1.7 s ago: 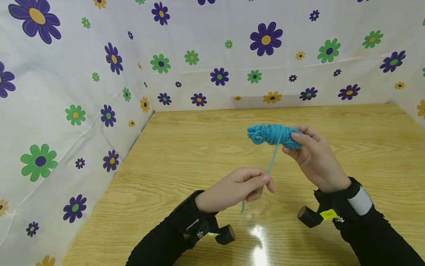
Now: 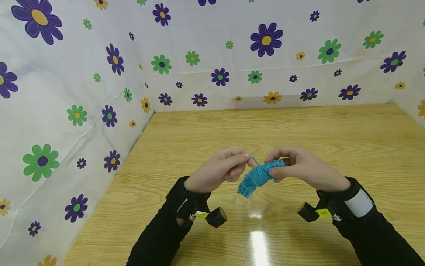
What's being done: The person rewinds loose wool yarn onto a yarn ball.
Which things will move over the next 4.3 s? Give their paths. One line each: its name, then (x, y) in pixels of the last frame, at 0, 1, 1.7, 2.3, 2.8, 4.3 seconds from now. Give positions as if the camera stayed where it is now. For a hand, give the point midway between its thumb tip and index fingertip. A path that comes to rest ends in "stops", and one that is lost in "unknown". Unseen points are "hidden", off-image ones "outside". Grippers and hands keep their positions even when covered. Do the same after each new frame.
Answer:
blue wool yarn ball: (261, 176) (271, 137) (278, 158) (267, 180) (263, 160) hidden
left hand: (242, 159) (259, 171) (249, 166) (251, 167) (246, 155) unknown
right hand: (258, 165) (277, 136) (278, 145) (264, 163) (261, 150) unknown

